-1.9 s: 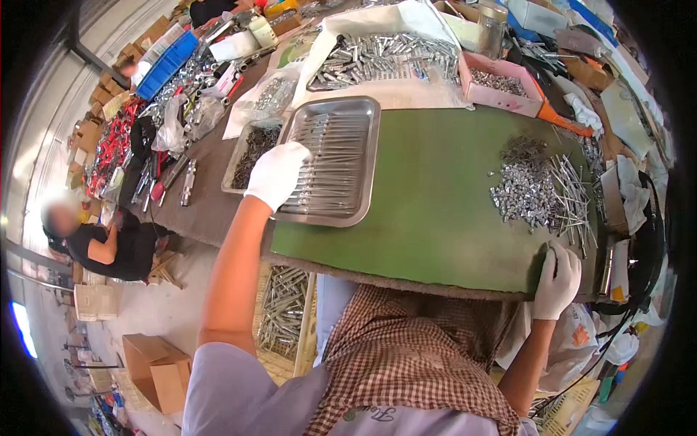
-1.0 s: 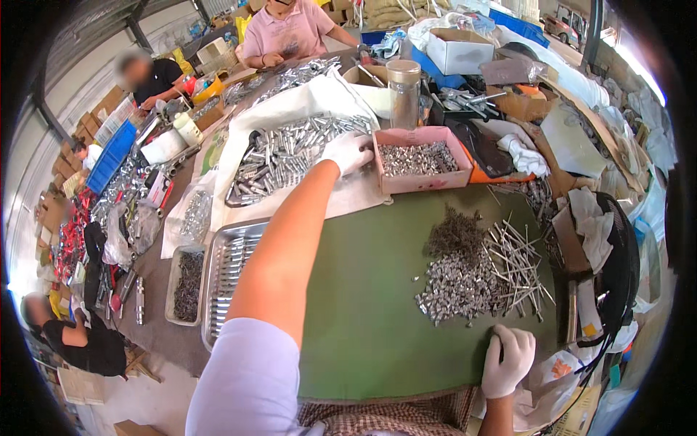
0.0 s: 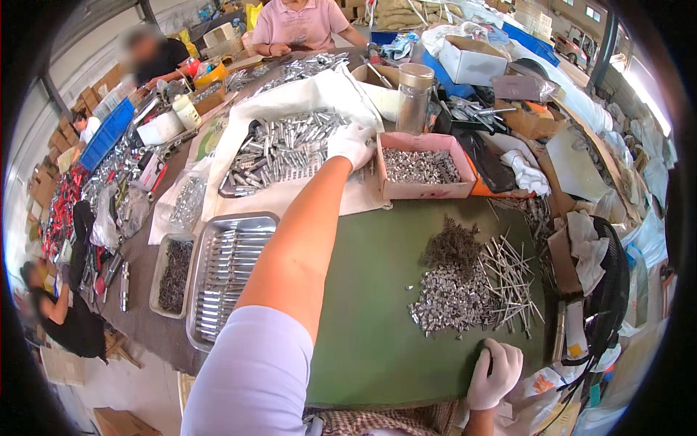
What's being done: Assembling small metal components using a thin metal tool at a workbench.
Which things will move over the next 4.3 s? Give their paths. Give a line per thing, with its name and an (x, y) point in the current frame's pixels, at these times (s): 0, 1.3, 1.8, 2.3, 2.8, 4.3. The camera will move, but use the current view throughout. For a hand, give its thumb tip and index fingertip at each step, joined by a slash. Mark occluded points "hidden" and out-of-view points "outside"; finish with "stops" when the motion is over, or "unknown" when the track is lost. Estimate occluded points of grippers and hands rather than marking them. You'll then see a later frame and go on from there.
handful of chrome barrels: hidden (380, 281) (368, 263) (375, 280) (379, 301) (379, 301)
chrome barrel: hidden hidden hidden (288, 290) (298, 297) (417, 374)
left hand: (372, 143)/(372, 134) (384, 241)/(370, 224) (365, 202)/(355, 185) (363, 245)/(365, 227) (286, 297)/(291, 287) (406, 382)/(411, 377)
right hand: (485, 354)/(489, 344) (489, 335)/(491, 328) (483, 339)/(487, 334) (520, 301)/(522, 291) (532, 306)/(533, 300) (461, 365)/(463, 362)

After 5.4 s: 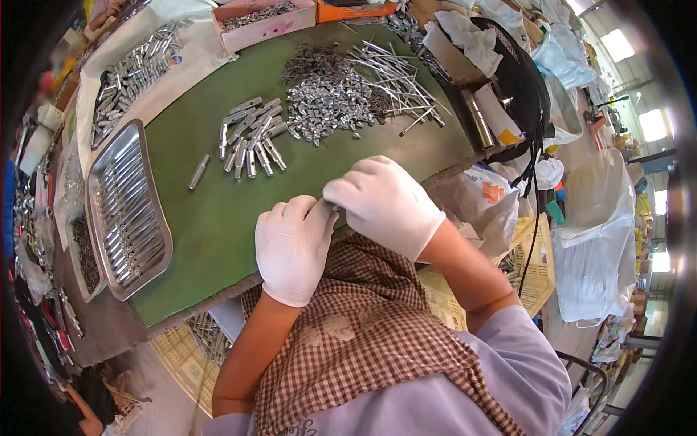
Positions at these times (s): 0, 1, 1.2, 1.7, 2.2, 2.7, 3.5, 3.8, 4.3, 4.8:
thick steel cylindrical tool: (478, 120) (478, 120) (478, 120) (478, 114) (371, 200) (467, 123) (476, 121) stops
chrome barrel: (330, 207) (344, 204) (346, 202) (337, 198) (332, 197) (340, 198) (111, 227) hidden hidden hidden
chrome barrel: (198, 172) (198, 172) (198, 172) (198, 172) (198, 172) (198, 172) (198, 172) (198, 172) (261, 187) (330, 205)
thin steel rod: hidden (371, 185) (371, 185) (369, 183) (370, 177) (367, 179) (132, 209) hidden hidden hidden
thin steel rod: hidden hidden hidden (398, 126) (398, 126) (398, 126) (395, 127) (410, 118) (364, 187) (357, 192)
left hand: (327, 218)/(324, 210) (344, 212)/(344, 197) (344, 209)/(343, 201) (330, 207)/(328, 198) (328, 207)/(327, 200) (337, 207)/(335, 200) (111, 219)/(112, 214) (179, 186)/(177, 169) (295, 208)/(303, 190) (325, 214)/(323, 205)
right hand: (350, 208)/(342, 200) (431, 125)/(424, 114) (423, 122)/(419, 114) (472, 117)/(480, 99) (387, 229)/(374, 181) (460, 139)/(473, 114) (411, 126)/(410, 121) (423, 123)/(423, 117) (383, 185)/(377, 179) (372, 188)/(367, 183)

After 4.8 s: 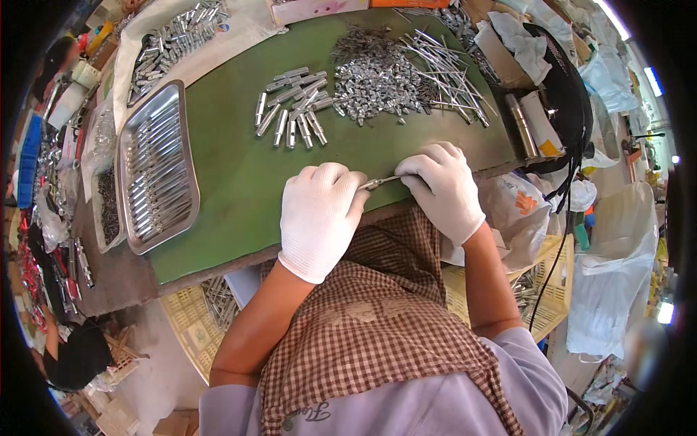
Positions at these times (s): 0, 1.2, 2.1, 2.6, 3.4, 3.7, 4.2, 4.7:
chrome barrel: (365, 186) (384, 177) (386, 177) (384, 177) (384, 177) (389, 178) hidden hidden
thin steel rod: (394, 178) (415, 160) (414, 160) (397, 170) (405, 166) (414, 162) hidden hidden
thin steel rod: hidden hidden hidden (465, 118) (465, 118) (463, 116) (429, 139) (427, 142)
left hand: (358, 195)/(358, 186) (377, 189)/(378, 180) (379, 188)/(378, 179) (379, 189)/(379, 179) (377, 187)/(377, 179) (384, 186)/(385, 175) (176, 153)/(171, 145) (211, 152)/(213, 142)
right hand: (409, 176)/(404, 171) (434, 113)/(435, 103) (443, 110)/(445, 104) (405, 174)/(409, 164) (434, 178)/(413, 158) (465, 126)/(460, 113) (438, 143)/(436, 136) (434, 149)/(435, 141)

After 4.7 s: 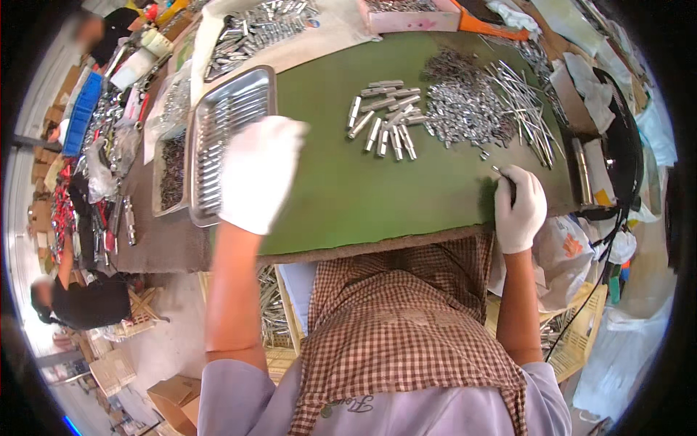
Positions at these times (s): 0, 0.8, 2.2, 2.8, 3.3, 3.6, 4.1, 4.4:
chrome barrel: hidden (455, 197) (455, 196) (455, 195) (453, 195) (458, 195) (411, 210) (210, 136)
thin steel rod: (500, 172) (477, 193) (480, 190) (472, 193) (483, 189) (489, 188) (451, 203) (237, 128)
left hand: (295, 142)/(297, 133) (441, 209)/(448, 195) (445, 205)/(450, 192) (444, 205)/(448, 191) (441, 206)/(444, 194) (450, 204)/(456, 189) (399, 211)/(404, 206) (221, 135)/(217, 130)
right hand: (504, 180)/(506, 172) (485, 196)/(483, 190) (483, 144)/(483, 143) (472, 195)/(469, 185) (478, 200)/(466, 176) (514, 173)/(514, 159) (527, 128)/(532, 115) (544, 119)/(546, 111)

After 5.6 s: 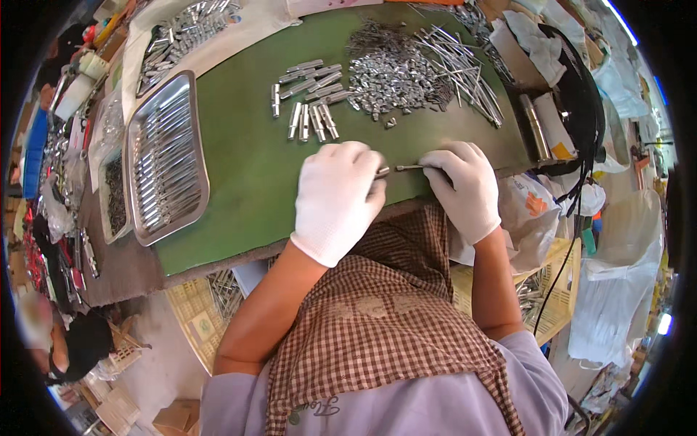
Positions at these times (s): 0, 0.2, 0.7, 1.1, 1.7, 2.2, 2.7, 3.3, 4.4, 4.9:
chrome barrel: (379, 173) (380, 175) (384, 176) (385, 175) (386, 174) (384, 173) (391, 171) (389, 169) (387, 169) (394, 170)
left hand: (372, 179)/(374, 169) (370, 186)/(370, 175) (375, 188)/(375, 176) (373, 187)/(379, 172) (374, 188)/(377, 167) (373, 190)/(372, 177) (381, 191)/(379, 173) (376, 182)/(377, 170) (376, 181)/(377, 168) (390, 180)/(391, 166)
right hand: (431, 170)/(429, 162) (426, 168)/(424, 162) (422, 167)/(417, 161) (439, 121)/(440, 115) (407, 170)/(397, 154) (396, 176)/(392, 166) (423, 172)/(420, 163) (411, 171)/(411, 162) (435, 168)/(422, 141) (501, 113)/(506, 104)

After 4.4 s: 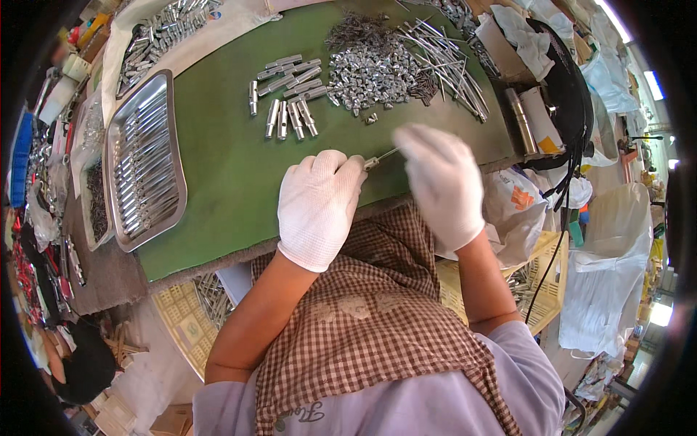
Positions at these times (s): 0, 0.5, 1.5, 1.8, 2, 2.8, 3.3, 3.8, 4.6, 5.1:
chrome barrel: (271, 119) (271, 119) (271, 119) (271, 119) (271, 119) (271, 119) (271, 119) (271, 119) (361, 168) (375, 167)
thin steel rod: (388, 154) (403, 152) hidden hidden hidden hidden hidden hidden hidden hidden
thin steel rod: hidden hidden (450, 130) (440, 118) (452, 124) (645, 220) hidden hidden hidden hidden
thin steel rod: hidden hidden hidden hidden hidden hidden hidden (456, 94) (400, 154) (398, 157)
left hand: (357, 178)/(358, 164) (371, 176)/(372, 162) (142, 139)/(148, 129) (278, 150)/(274, 136) (284, 144)/(280, 134) (251, 150)/(249, 139) (262, 144)/(256, 131) (266, 142)/(251, 140) (347, 174)/(348, 165) (364, 178)/(363, 169)
right hand: (418, 163)/(404, 135) (487, 107)/(492, 97) (442, 126)/(464, 102) (430, 123)/(456, 96) (438, 128)/(456, 108) (646, 229)/(651, 229) (543, 212)/(544, 210) (464, 97)/(470, 95) (416, 162)/(414, 154) (416, 155)/(413, 149)

